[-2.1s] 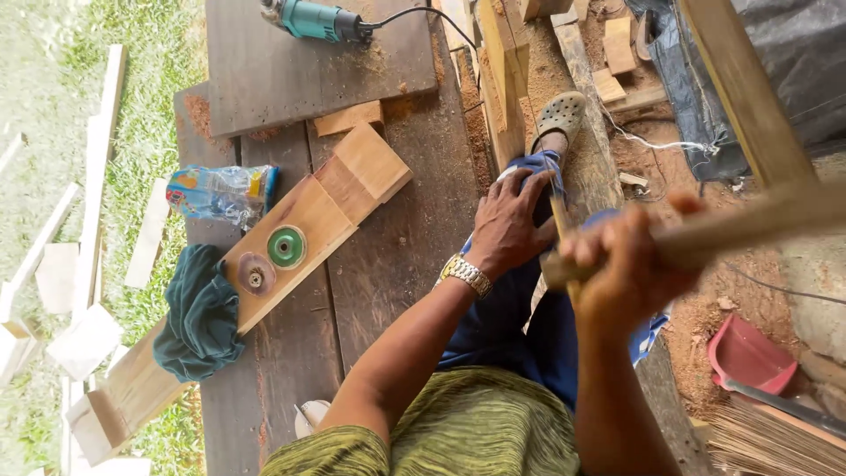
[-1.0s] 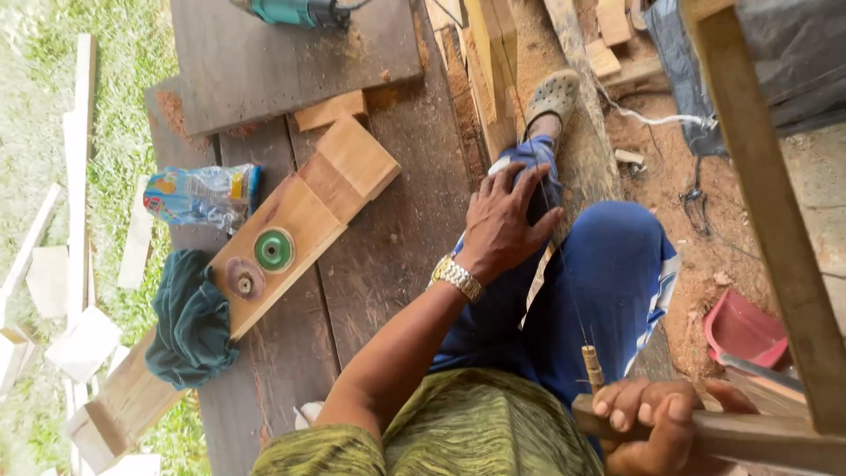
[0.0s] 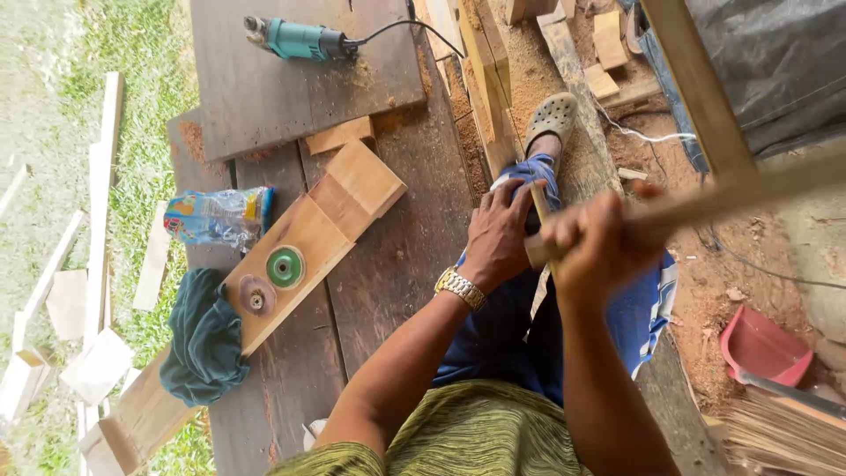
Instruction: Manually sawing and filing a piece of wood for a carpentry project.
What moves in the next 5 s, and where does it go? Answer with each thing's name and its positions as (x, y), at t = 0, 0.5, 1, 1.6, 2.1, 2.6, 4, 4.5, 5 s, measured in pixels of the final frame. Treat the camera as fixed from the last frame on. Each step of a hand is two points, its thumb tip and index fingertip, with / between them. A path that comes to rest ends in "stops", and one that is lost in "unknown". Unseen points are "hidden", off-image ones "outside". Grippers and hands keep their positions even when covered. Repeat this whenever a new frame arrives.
wooden frame bow saw: (701, 93) (768, 199) (731, 128) (705, 76) (746, 201) (746, 146) (719, 76) (735, 146) (690, 37)
right hand: (607, 204)/(649, 194) (688, 402)/(660, 422) (622, 236)/(668, 225) (605, 181)/(646, 169) (663, 365)/(706, 351) (645, 273)/(674, 276) (611, 179)/(654, 170) (646, 289)/(650, 295) (601, 177)/(639, 150)

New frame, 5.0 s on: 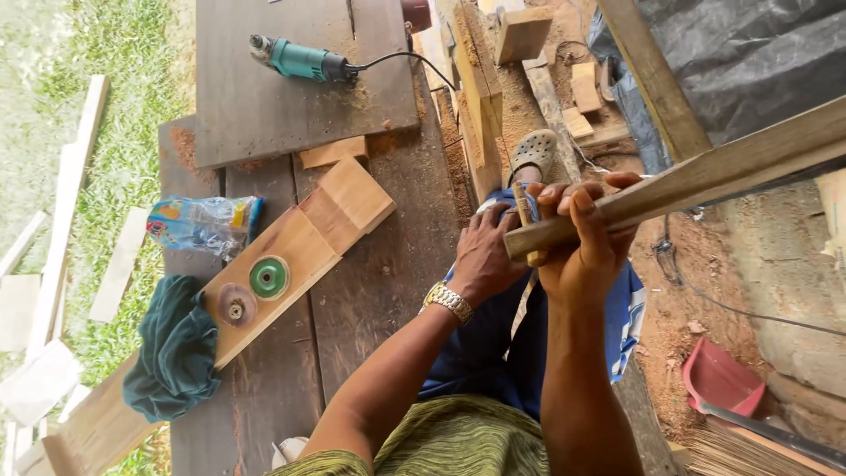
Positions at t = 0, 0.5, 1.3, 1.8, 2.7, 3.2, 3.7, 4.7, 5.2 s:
wooden frame bow saw: (657, 86) (651, 86) (665, 125) (721, 227) (711, 231) (682, 145) (674, 145) (671, 111) (703, 181)
left hand: (538, 262)/(518, 213) (537, 257)/(524, 206) (537, 245)/(525, 201) (541, 246)/(526, 203) (539, 246)/(526, 202) (535, 258)/(525, 208) (539, 247)/(527, 202) (535, 258)/(522, 204) (538, 242)/(527, 197)
right hand: (582, 200)/(615, 178) (616, 191)/(595, 215) (635, 252)/(614, 274) (686, 385)/(659, 419) (673, 409)/(660, 428) (625, 226)/(606, 256) (631, 264)/(611, 297) (616, 199)/(600, 234) (651, 313)/(627, 356)

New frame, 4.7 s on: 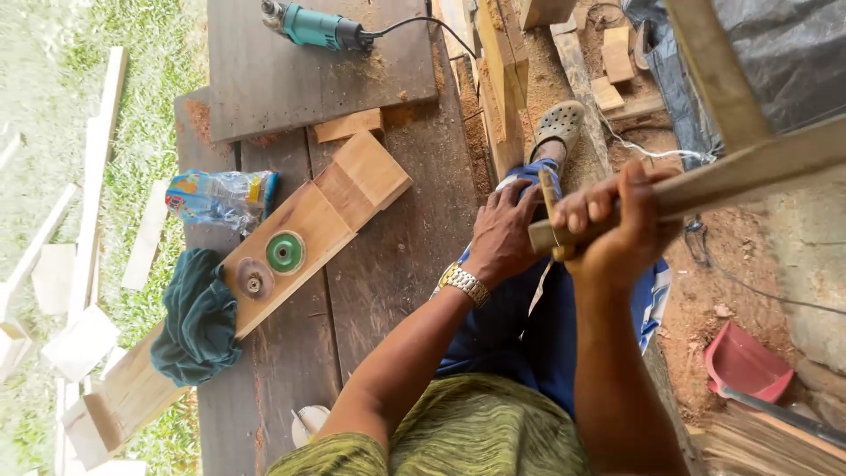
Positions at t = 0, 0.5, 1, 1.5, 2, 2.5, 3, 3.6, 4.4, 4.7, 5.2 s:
wooden frame bow saw: (720, 79) (751, 160) (761, 195) (719, 75) (733, 207) (743, 164) (704, 93) (733, 205) (729, 180) (700, 56) (742, 168)
left hand: (555, 241)/(544, 184) (559, 225)/(549, 177) (561, 231)/(548, 184) (553, 240)/(542, 184) (559, 224)/(547, 175) (559, 229)/(549, 179) (558, 229)/(545, 182) (561, 224)/(549, 178) (558, 221)/(545, 174) (554, 238)/(541, 183) (559, 225)/(547, 177)
right hand: (649, 180)/(628, 219) (681, 304)/(651, 348) (701, 339)/(676, 371) (640, 156)/(624, 181) (677, 361)/(660, 379) (661, 261)/(636, 298) (632, 189)/(616, 221) (666, 352)/(652, 366) (673, 345)/(655, 360) (635, 162)/(621, 190) (692, 320)/(663, 353)

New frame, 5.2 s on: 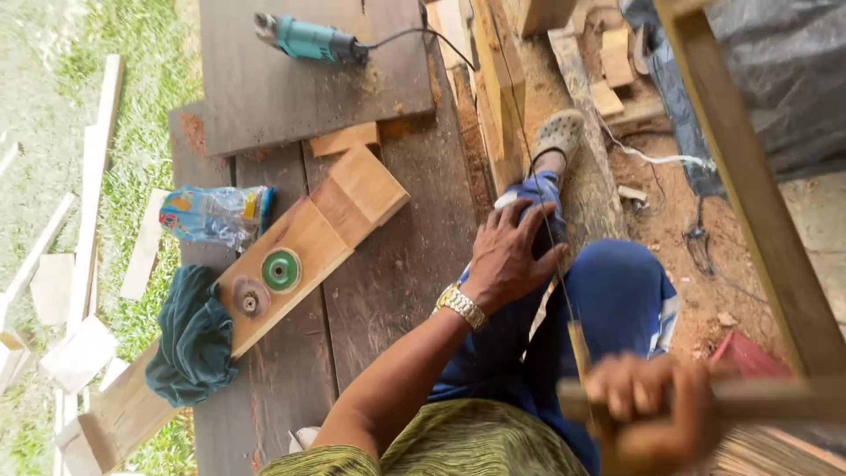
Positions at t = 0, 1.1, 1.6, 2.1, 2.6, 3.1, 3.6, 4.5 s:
wooden frame bow saw: (753, 198) (719, 102) (738, 210) (750, 209) (695, 53) (829, 73) (661, 74) (669, 83)
left hand: (562, 243)/(549, 194) (557, 254)/(543, 202) (562, 243)/(552, 195) (564, 247)/(553, 197) (557, 250)/(547, 195) (565, 243)/(553, 195) (562, 240)/(551, 190) (567, 247)/(563, 214)
right hand: (699, 354)/(669, 387) (637, 192)/(625, 224) (677, 364)/(646, 389) (677, 343)/(657, 367) (631, 169)/(618, 192) (734, 289)/(737, 306) (671, 159)/(677, 162) (725, 180)/(718, 144)

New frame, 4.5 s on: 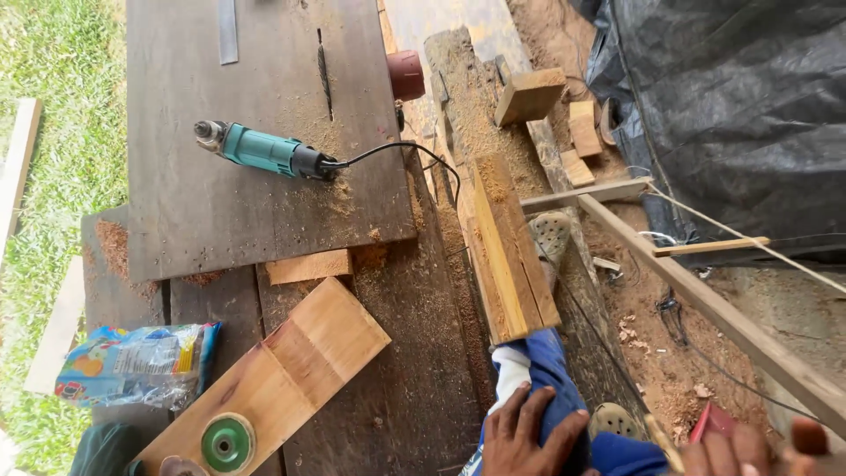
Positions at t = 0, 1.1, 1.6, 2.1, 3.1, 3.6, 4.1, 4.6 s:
wooden frame bow saw: (701, 294) (712, 295) (724, 363) (713, 382) outside outside outside outside
left hand: (587, 458)/(580, 418) (594, 434)/(562, 397) outside outside/(607, 471) outside/(604, 475) outside/(599, 475) outside/(575, 453) (528, 350)/(514, 253)
right hand: (789, 442)/(781, 402) (789, 415)/(780, 390) (690, 468)/(727, 422) outside/(706, 432) outside outside outside outside

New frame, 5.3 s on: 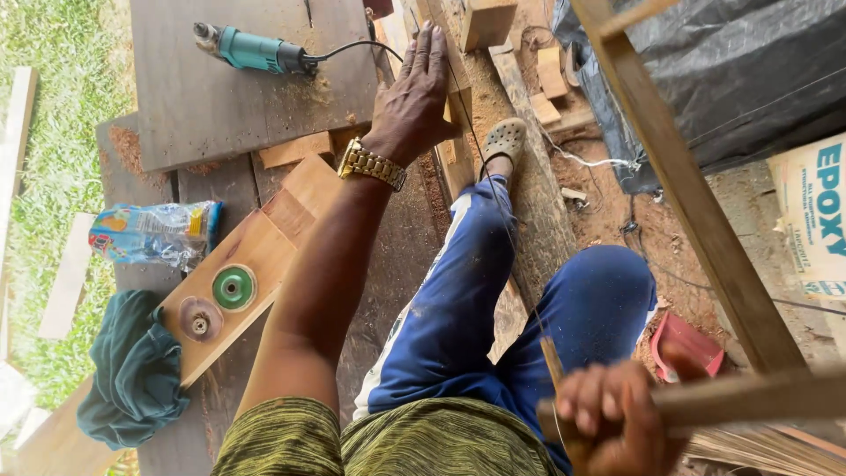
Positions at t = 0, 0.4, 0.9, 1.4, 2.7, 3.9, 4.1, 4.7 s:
wooden frame bow saw: (687, 185) (633, 94) (670, 202) (655, 109) (630, 101) (633, 60) (627, 51) (702, 182)
left hand: (462, 135)/(436, 28) (460, 131)/(432, 18) (458, 136)/(428, 29) (456, 141)/(429, 33) (458, 140)/(430, 30) (571, 297)/(552, 200) (570, 276)/(549, 197) (609, 442)/(607, 353)
right hand: (643, 392)/(682, 341) (568, 207)/(601, 187) (628, 401)/(606, 415) (589, 231)/(623, 210) (561, 207)/(592, 193) (559, 213)/(629, 162) (562, 220)/(627, 155) (612, 316)/(622, 301)

